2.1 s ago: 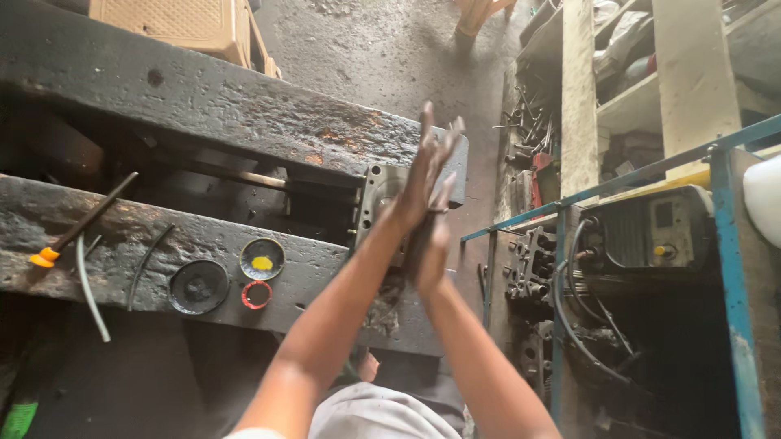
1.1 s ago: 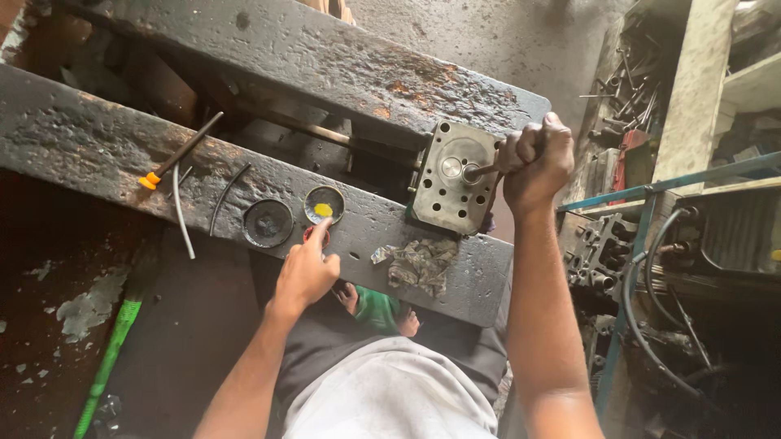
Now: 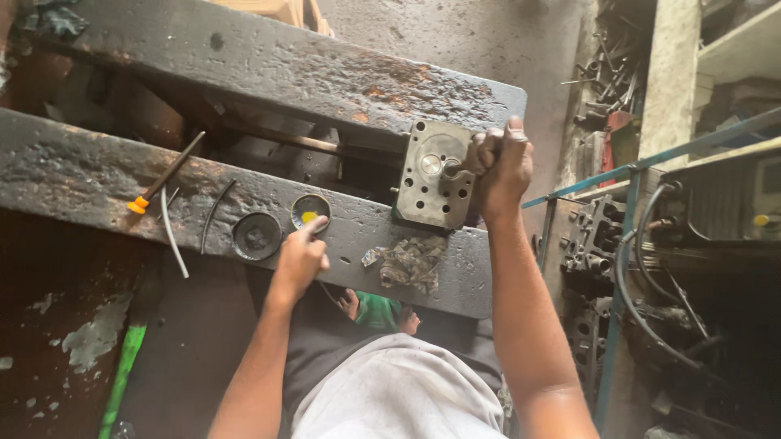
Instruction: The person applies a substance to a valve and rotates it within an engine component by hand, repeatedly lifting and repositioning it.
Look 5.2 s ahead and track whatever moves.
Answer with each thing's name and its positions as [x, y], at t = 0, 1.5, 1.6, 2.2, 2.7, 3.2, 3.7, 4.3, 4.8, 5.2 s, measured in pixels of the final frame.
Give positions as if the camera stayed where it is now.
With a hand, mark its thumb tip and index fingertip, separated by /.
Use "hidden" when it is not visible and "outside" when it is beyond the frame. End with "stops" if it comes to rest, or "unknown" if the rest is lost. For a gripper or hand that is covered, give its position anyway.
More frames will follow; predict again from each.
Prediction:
left hand: [318, 245]/[324, 218] [427, 191]/[434, 160] [426, 194]/[433, 162] [426, 189]/[437, 157] [429, 185]/[441, 164] [420, 194]/[430, 166] [419, 273]/[413, 259] [443, 231]/[424, 198] [498, 146]/[497, 113] [477, 171]/[480, 134]
right hand: [521, 124]/[501, 158] [465, 154]/[476, 153] [477, 157]/[474, 148] [461, 161]/[469, 153] [464, 156]/[479, 156] [469, 156]/[469, 152] [458, 162]/[473, 162] [512, 108]/[499, 143] [530, 93]/[541, 77] [551, 87]/[548, 71]

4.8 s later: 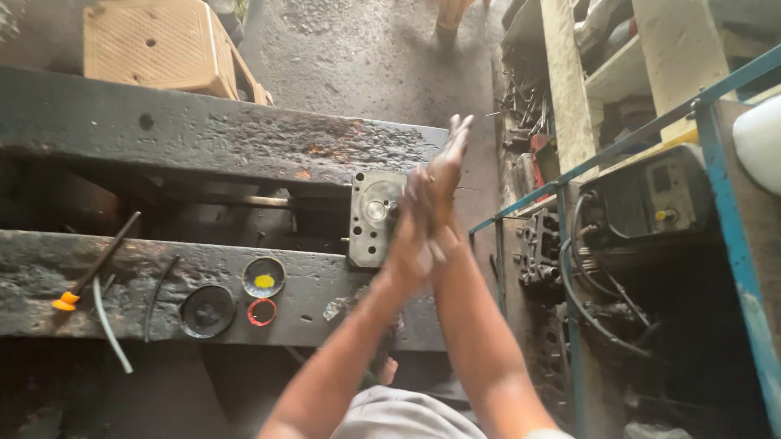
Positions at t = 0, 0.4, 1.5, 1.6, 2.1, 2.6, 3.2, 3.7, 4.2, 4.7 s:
wooden valve lapping stick: [414, 211] [419, 205] hidden hidden hidden [422, 201] [412, 208] [404, 236] [396, 264] [417, 215]
left hand: [429, 198]/[425, 165] [414, 224]/[414, 185] [392, 153]/[398, 116] [410, 199]/[404, 148] [419, 213]/[421, 177] [422, 248]/[407, 186] [428, 295]/[404, 242] [358, 272]/[342, 260] [388, 288]/[380, 284] [382, 291]/[370, 280]
right hand: [450, 145]/[459, 128] [466, 138]/[464, 121] [419, 201]/[425, 179] [436, 176]/[440, 159] [456, 153]/[458, 135] [460, 132]/[473, 115] [469, 142]/[451, 123] [456, 218]/[439, 233] [413, 242]/[410, 241] [421, 219]/[423, 232]

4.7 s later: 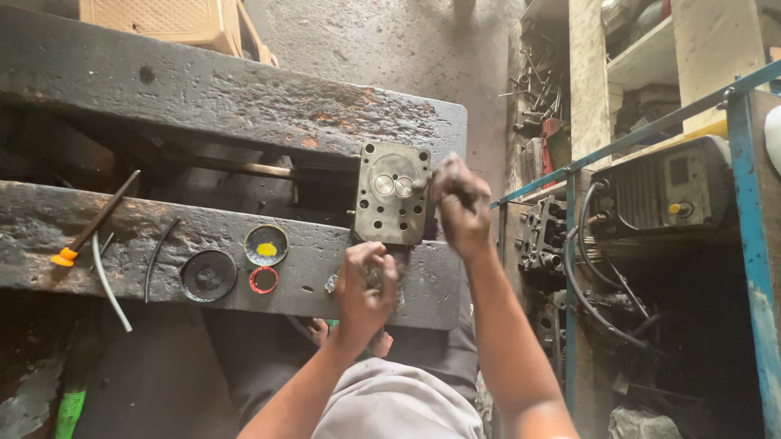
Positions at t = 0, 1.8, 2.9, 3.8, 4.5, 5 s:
left hand: [389, 259]/[377, 247] [462, 201]/[438, 148] [423, 279]/[411, 247] [395, 280]/[395, 268] [388, 96]/[426, 65] [407, 160]/[395, 107]
right hand: [433, 187]/[435, 200] [485, 104]/[488, 90] [453, 145]/[439, 122] [423, 155]/[428, 152] [427, 167]/[405, 162] [476, 127]/[479, 102]

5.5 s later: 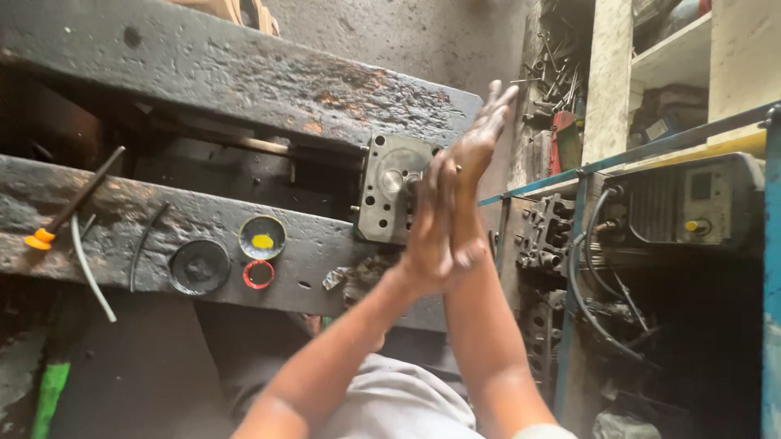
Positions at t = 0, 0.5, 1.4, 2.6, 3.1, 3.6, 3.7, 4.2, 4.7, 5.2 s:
wooden valve lapping stick: [421, 174] [426, 182] [437, 197] [434, 190] [433, 191] [456, 186] [499, 193] [509, 275] [505, 285] [512, 258]
steel engine valve: [410, 183] [412, 187] [416, 196] [412, 198] [408, 200] [415, 197] stops
dirty grey rag: [359, 278] [359, 278] [359, 278] [359, 278] [359, 278] [359, 278] [376, 326] [356, 242] [361, 241] [354, 245]
left hand: [479, 234]/[453, 159] [450, 164]/[437, 108] [395, 296]/[396, 279] [388, 292]/[387, 282] [388, 296]/[388, 284] [350, 325]/[348, 294] [351, 316]/[349, 304] [412, 211]/[392, 205] [415, 227]/[394, 211] [413, 218]/[392, 200]
right hand: [495, 118]/[502, 94] [474, 139]/[495, 107] [446, 187]/[447, 179] [439, 186]/[428, 185] [426, 194]/[420, 182] [515, 163]/[500, 154] [549, 174]/[533, 168] [569, 242]/[549, 237] [559, 248]/[541, 242] [592, 251]/[538, 272]

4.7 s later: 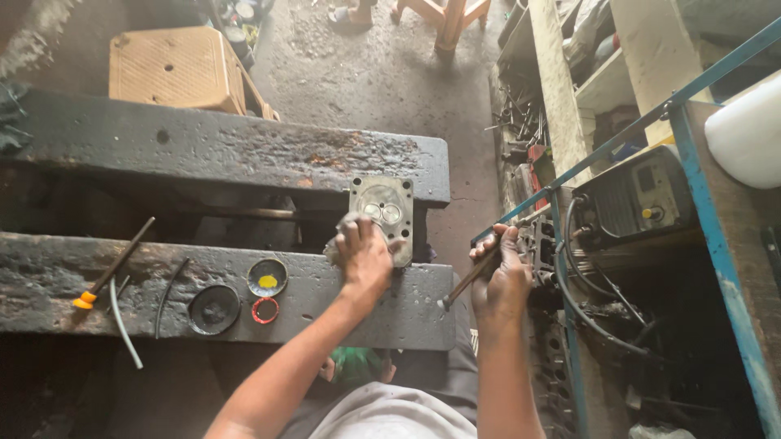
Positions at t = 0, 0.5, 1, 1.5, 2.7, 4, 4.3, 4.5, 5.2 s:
wooden valve lapping stick: [475, 271] [463, 234] [382, 202] [375, 203] [390, 206] [449, 281] [460, 290] [496, 308] [353, 286]
steel engine valve: [372, 211] [372, 211] [372, 212] [366, 212] [372, 220] [393, 308] [393, 318] [406, 296] [243, 356]
dirty grey rag: [340, 245] [338, 248] [354, 284] [360, 296] [364, 321] [373, 354] [373, 369] [338, 314] [327, 320]
left hand: [395, 238]/[376, 229] [392, 230]/[373, 218] [382, 319]/[373, 305] [381, 317]/[369, 318] [371, 342]/[370, 316] [378, 327]/[386, 331] [385, 352]/[382, 344] [344, 338]/[348, 318] [207, 372]/[215, 359]
right hand: [513, 230]/[498, 228] [519, 215]/[485, 243] [396, 168]/[403, 194] [375, 172]/[395, 193] [368, 209]/[376, 201] [402, 297]/[398, 317] [420, 298]/[411, 315] [457, 292]/[445, 304] [365, 324]/[377, 315]

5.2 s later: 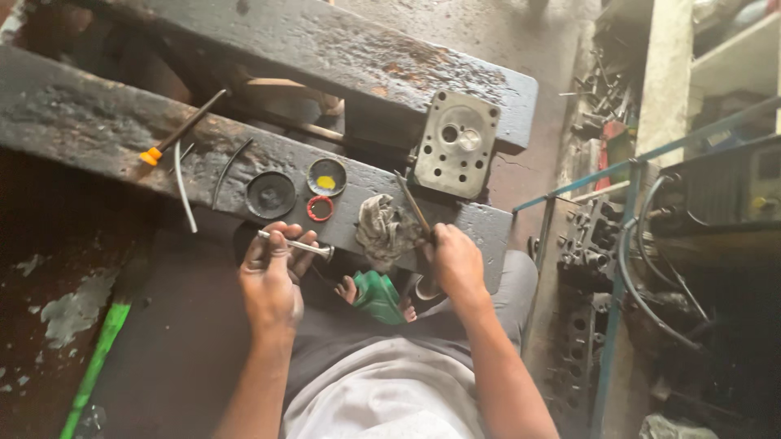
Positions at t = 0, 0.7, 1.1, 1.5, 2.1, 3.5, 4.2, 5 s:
wooden valve lapping stick: [415, 207] [408, 185] stops
steel engine valve: [297, 244] [352, 260] [371, 272] [381, 273] [377, 271] [285, 267] [241, 271] [236, 270]
dirty grey rag: [386, 230] [379, 275] [402, 293] [377, 326] [385, 332] [353, 296] [387, 251] hidden
left hand: [280, 236]/[287, 227] [346, 261]/[355, 244] [380, 274]/[377, 267] [373, 276]/[388, 259] [395, 274]/[368, 274] [307, 272]/[286, 273] [237, 264]/[231, 257] [231, 267]/[223, 258]
right hand: [422, 244]/[436, 238] [407, 278]/[398, 258] [407, 300]/[406, 265] [396, 308]/[399, 268] [395, 305]/[390, 279] [358, 295]/[366, 288] [362, 178]/[338, 160] [357, 181]/[339, 171]

